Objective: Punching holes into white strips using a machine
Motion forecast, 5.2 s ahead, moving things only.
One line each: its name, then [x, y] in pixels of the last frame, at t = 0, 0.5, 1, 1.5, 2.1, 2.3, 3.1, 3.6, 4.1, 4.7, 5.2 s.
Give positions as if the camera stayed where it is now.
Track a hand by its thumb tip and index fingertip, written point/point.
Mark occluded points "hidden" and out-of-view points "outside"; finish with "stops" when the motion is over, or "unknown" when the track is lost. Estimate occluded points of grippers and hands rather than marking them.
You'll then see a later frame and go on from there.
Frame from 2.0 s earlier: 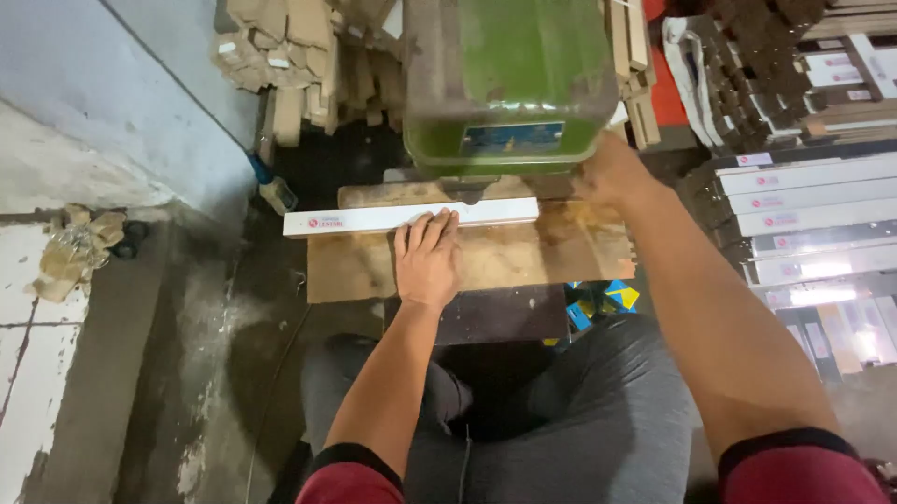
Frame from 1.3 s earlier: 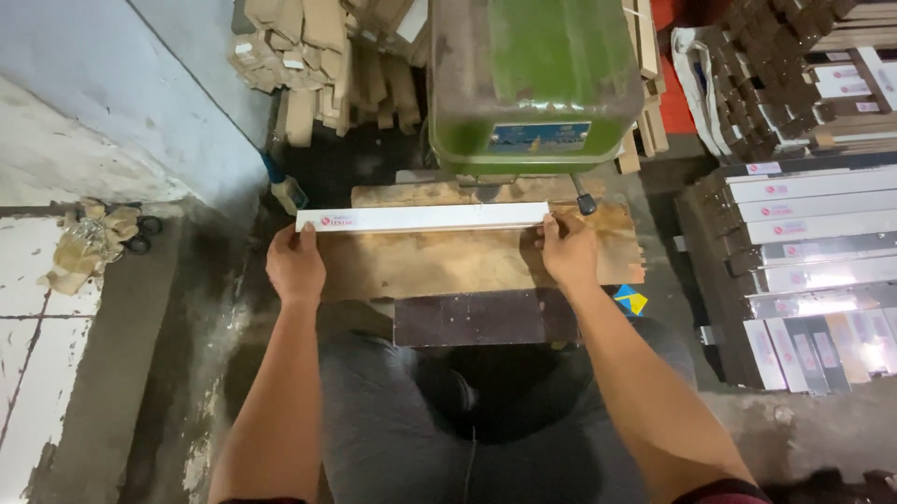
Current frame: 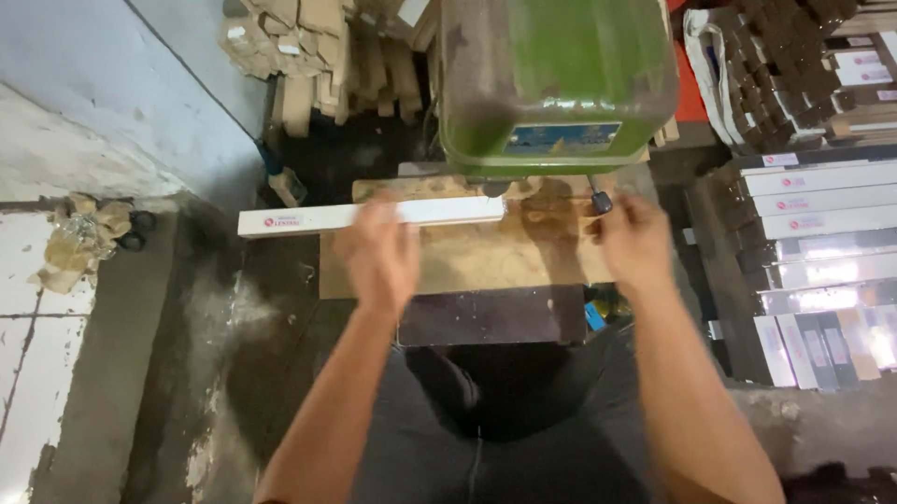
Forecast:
white laminated wooden strip: [371, 217] [375, 218] [373, 216] [373, 220] [373, 219] [374, 218] [378, 218] [375, 216] [374, 216] [482, 239] [570, 220]
drill press feed handle with black knobs: [600, 199] [575, 199] [580, 198] [586, 197] [631, 181] [629, 180] [604, 205] [614, 179] [599, 200] stops
left hand: [407, 222]/[400, 212] [474, 244]/[470, 212] [470, 240]/[469, 210] [475, 246]/[470, 213] [477, 246]/[477, 210] [477, 246]/[477, 209] [484, 245]/[476, 210] [479, 243]/[477, 211] [264, 209]/[208, 215] [382, 252]/[345, 220] [456, 229]/[456, 205]
right hand: [613, 203]/[598, 212] [581, 178]/[564, 193] [596, 83]/[596, 61] [674, 107]/[655, 94] [650, 196]/[638, 181] [648, 196]/[635, 181] [646, 40]/[657, 44] [621, 177]/[618, 184] [525, 223]/[522, 228] [613, 236]/[618, 233] [696, 214]/[702, 224]

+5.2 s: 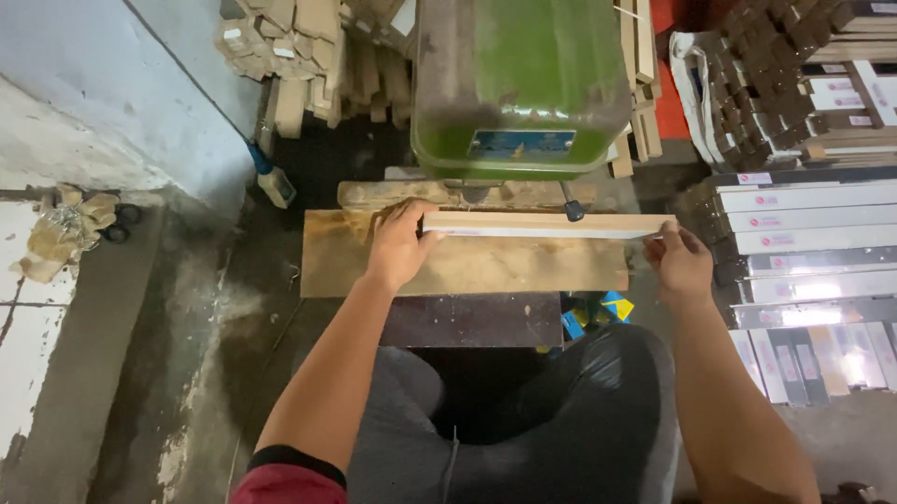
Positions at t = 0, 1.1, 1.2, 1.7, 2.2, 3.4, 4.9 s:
white laminated wooden strip: [548, 225] [546, 220] [547, 220] [545, 220] [547, 211] [549, 214] [380, 225]
drill press feed handle with black knobs: [572, 206] [583, 193] [595, 194] [575, 208] [575, 208] [575, 209] [565, 206]
left hand: [435, 229]/[436, 207] [434, 229]/[436, 205] [434, 229]/[438, 205] [434, 229]/[437, 204] [429, 223]/[428, 203] [429, 223]/[430, 205] [459, 236]/[451, 202]
right hand: [668, 222]/[675, 233] [555, 188]/[569, 203] [554, 189]/[571, 199] [571, 244]/[565, 243] [549, 227]/[547, 204] [601, 219]/[583, 226] [497, 231]/[503, 205]

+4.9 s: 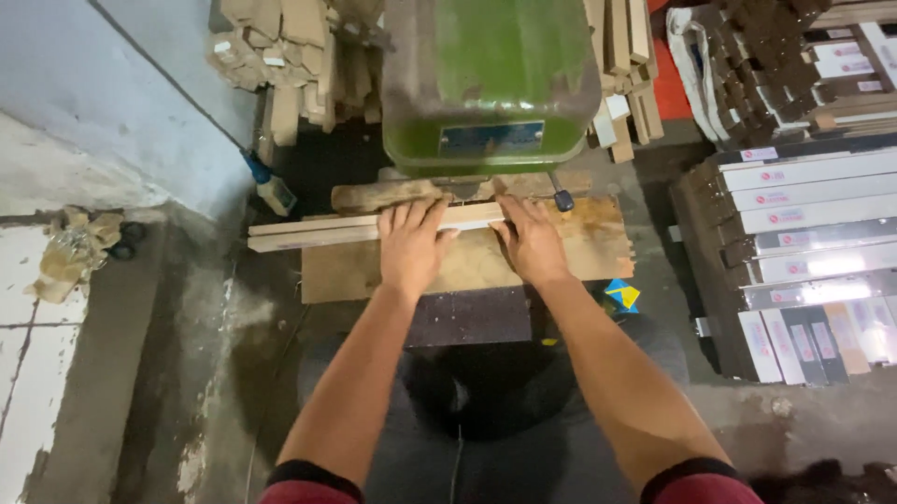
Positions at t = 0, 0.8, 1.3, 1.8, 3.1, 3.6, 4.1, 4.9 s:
white laminated wooden strip: [378, 227] [380, 221] [380, 220] [376, 218] [379, 214] [365, 228] [527, 327] outside
drill press feed handle with black knobs: [562, 196] [564, 200] [586, 189] [559, 199] stops
left hand: [456, 233]/[445, 200] [454, 224]/[447, 201] [452, 222]/[447, 199] [455, 220]/[452, 196] [451, 215]/[451, 192] [369, 238]/[374, 213] [540, 331]/[556, 321] [704, 420]/[722, 414]
right hand: [495, 225]/[499, 199] [575, 199]/[565, 203] [557, 189]/[561, 187] [563, 201]/[555, 211] [598, 229]/[565, 226] [604, 325]/[583, 308] [554, 363]/[572, 313] outside

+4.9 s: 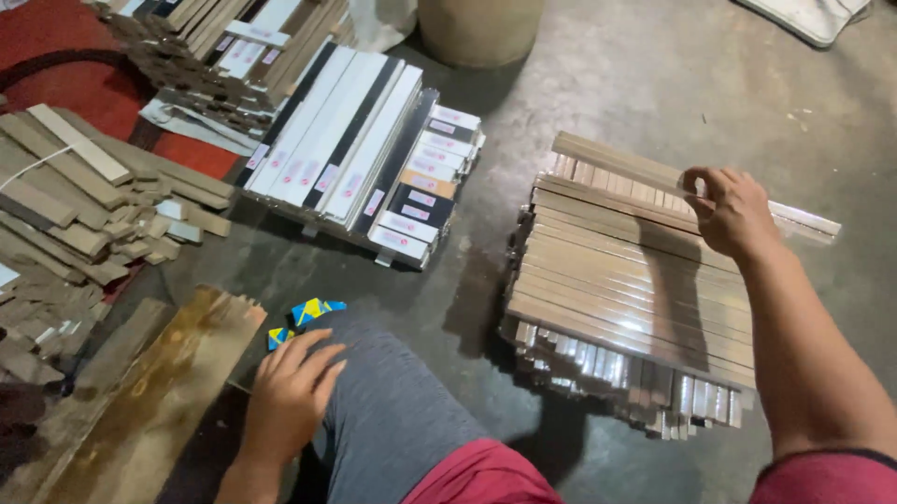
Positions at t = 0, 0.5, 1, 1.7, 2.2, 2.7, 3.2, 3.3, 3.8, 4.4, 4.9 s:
white laminated wooden strip: [697, 186] [656, 201] [658, 199] hidden hidden hidden hidden hidden hidden hidden hidden
black laminated wooden strip: [395, 161] [395, 161] [395, 161] [394, 162] [381, 169] [266, 349] [144, 450] [138, 452] [84, 453] [76, 442] [72, 444]
left hand: [338, 366]/[341, 350] [297, 395]/[299, 381] [295, 383]/[300, 371] [232, 466]/[255, 453] [275, 410]/[275, 393] outside/[185, 482] outside outside outside outside outside
right hand: [693, 193]/[684, 187] [671, 206]/[653, 202] [606, 156]/[611, 156] [384, 192]/[387, 188] [366, 194]/[378, 213] [299, 337]/[301, 342] [232, 308]/[243, 288] [223, 306]/[231, 292] [192, 316]/[209, 308] [181, 315]/[187, 306] [184, 310]/[186, 305]

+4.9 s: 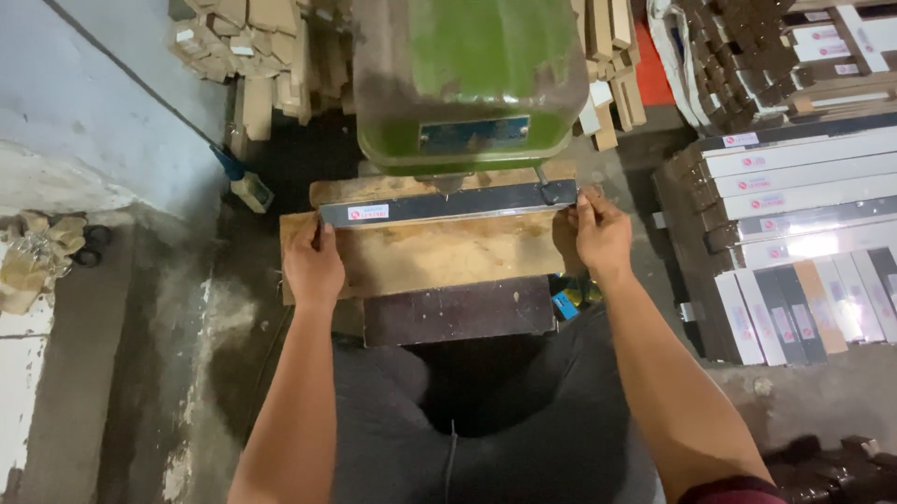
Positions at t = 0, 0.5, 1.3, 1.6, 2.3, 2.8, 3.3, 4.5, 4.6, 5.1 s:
drill press feed handle with black knobs: [547, 190] [547, 190] [547, 190] [547, 190] [531, 185] [562, 177] [573, 159] [530, 187] [537, 194] [553, 190]
left hand: [324, 224]/[316, 219] [328, 226]/[316, 217] [327, 226]/[313, 220] [385, 224]/[368, 206] [430, 220]/[431, 204] [427, 217]/[427, 204] [424, 219]/[429, 205] [420, 226]/[430, 205] [419, 227]/[430, 205] [429, 219]/[431, 205]
right hand: [586, 201]/[583, 195] [584, 202]/[583, 197] [579, 204]/[581, 201] [591, 205]/[587, 198] [526, 179]/[531, 189] [537, 19]/[524, 8] [583, 170]/[574, 150] [591, 53]/[589, 53] [592, 30]/[583, 36] [577, 184]/[555, 183]

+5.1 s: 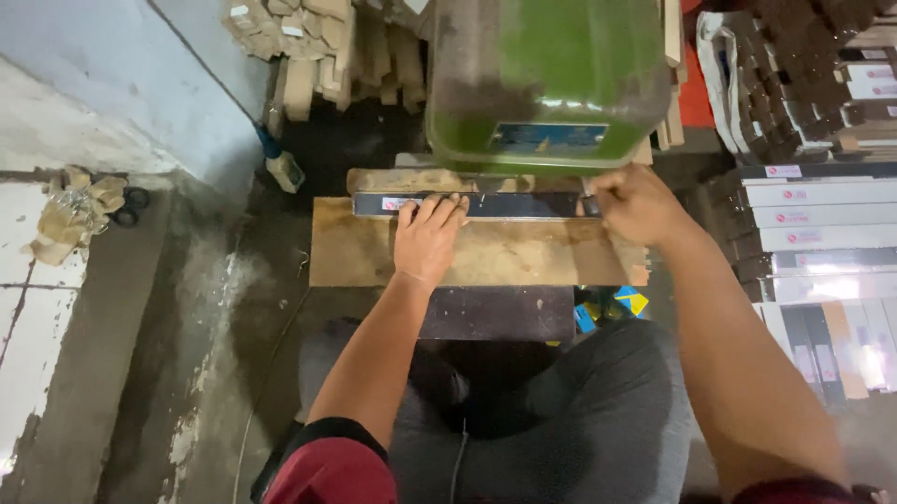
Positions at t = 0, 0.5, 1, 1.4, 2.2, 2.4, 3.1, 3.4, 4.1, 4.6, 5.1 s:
black laminated wooden strip: [481, 206] [481, 205] [527, 211] [537, 208] [529, 203] [529, 203] [532, 203] stops
drill press feed handle with black knobs: [589, 202] [597, 200] [597, 200] [597, 200] [589, 201] [576, 198] [597, 194] [628, 171] [616, 180] [612, 167] [619, 176]
left hand: [462, 217]/[465, 204] [361, 209]/[350, 210] [397, 216]/[396, 218] [408, 211]/[409, 208] [468, 225]/[462, 204] [462, 229]/[463, 204] [460, 232]/[461, 202] [462, 238]/[462, 206] stops
right hand: [615, 198]/[592, 194] [619, 216]/[615, 220] [665, 218]/[660, 218] [667, 219]/[663, 219] [599, 203]/[594, 210] [572, 201]/[572, 225] [622, 52]/[607, 48] [646, 178]/[641, 135] [621, 202]/[614, 180] [646, 144]/[657, 116] [638, 47]/[642, 38]

